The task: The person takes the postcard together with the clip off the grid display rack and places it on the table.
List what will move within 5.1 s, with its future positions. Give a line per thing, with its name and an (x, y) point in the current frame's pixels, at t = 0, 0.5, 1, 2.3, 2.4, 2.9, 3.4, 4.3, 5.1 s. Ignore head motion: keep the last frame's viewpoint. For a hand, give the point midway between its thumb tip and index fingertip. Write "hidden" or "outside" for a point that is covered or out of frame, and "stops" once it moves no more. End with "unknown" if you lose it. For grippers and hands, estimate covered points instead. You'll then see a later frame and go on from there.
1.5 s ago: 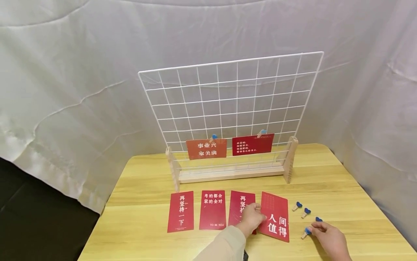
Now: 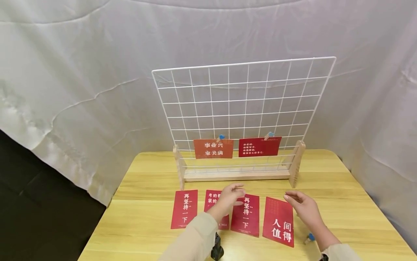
left hand: (246, 188) (229, 181) (213, 173) (197, 152) (198, 151) (199, 149) (198, 152) (197, 153) (198, 155)
right hand: (288, 194) (268, 181) (251, 171) (223, 137) (222, 137) (221, 135) (221, 136) (222, 138) (227, 137)

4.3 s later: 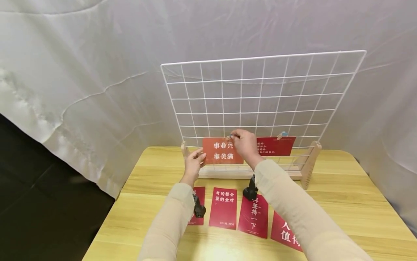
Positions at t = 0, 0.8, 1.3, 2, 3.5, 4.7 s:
orange postcard reading 事业兴 家美满: (223, 151) (223, 152) (223, 157) (224, 169) (221, 199) (221, 227)
wooden clip with blue heart: (230, 138) (234, 136) (238, 140) (248, 153) (280, 193) (313, 233)
left hand: (206, 151) (206, 153) (206, 158) (206, 169) (202, 197) (202, 221)
right hand: (232, 136) (237, 135) (240, 138) (251, 152) (285, 191) (315, 231)

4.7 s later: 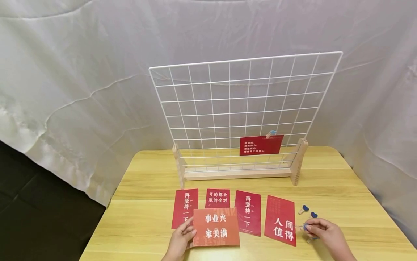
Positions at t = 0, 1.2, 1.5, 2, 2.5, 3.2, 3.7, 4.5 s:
orange postcard reading 事业兴 家美满: (216, 227) (215, 247) stops
wooden clip with blue heart: (304, 227) (318, 243) stops
left hand: (196, 223) (195, 242) (195, 244) (197, 240) (192, 240) (199, 220) (211, 200) (222, 169)
right hand: (305, 225) (320, 241) (320, 239) (320, 238) (321, 234) (310, 209) (299, 190) (282, 153)

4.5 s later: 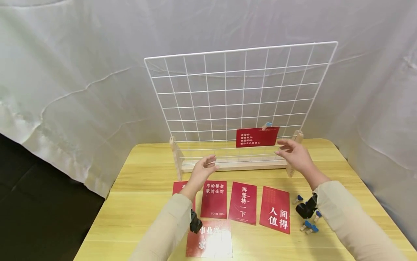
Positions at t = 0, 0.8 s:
left hand: (218, 161) (233, 142)
right hand: (277, 146) (268, 126)

